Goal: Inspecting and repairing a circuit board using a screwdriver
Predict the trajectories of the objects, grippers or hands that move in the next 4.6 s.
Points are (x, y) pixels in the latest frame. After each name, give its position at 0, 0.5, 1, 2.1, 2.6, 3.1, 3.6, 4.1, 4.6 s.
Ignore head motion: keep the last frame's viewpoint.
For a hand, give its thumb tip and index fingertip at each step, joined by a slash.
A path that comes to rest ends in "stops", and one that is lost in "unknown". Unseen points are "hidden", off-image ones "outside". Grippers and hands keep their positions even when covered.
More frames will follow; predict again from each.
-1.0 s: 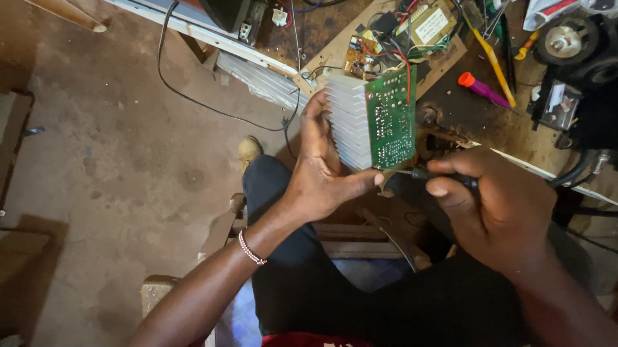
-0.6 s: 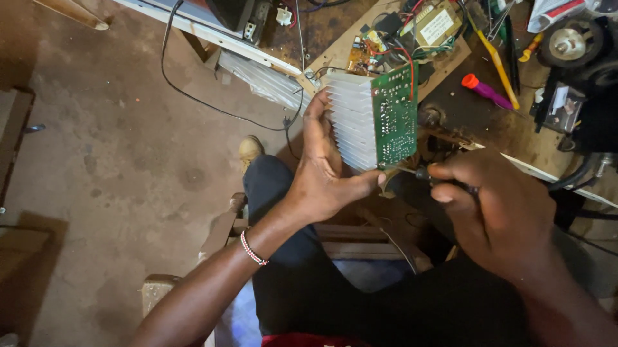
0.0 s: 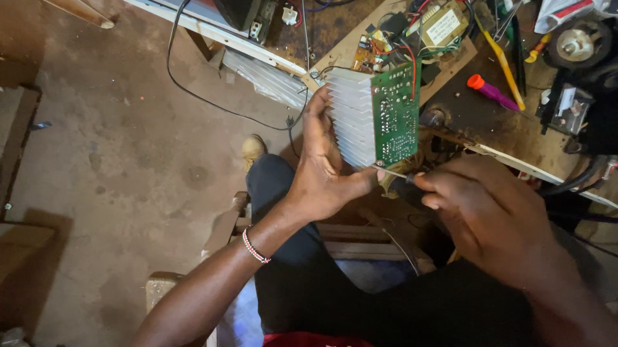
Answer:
left hand: (380, 167)/(329, 86) (379, 167)/(330, 87) (378, 167)/(329, 87) (374, 166)/(324, 88) (374, 167)/(324, 89) (374, 167)/(325, 89) (374, 165)/(320, 87) stops
right hand: (432, 200)/(422, 179) (446, 186)/(438, 174) (443, 190)/(435, 172) (428, 193)/(433, 169) (422, 194)/(434, 173) (429, 194)/(428, 172) (423, 194)/(427, 170) (421, 194)/(433, 171) (416, 195)/(429, 171)

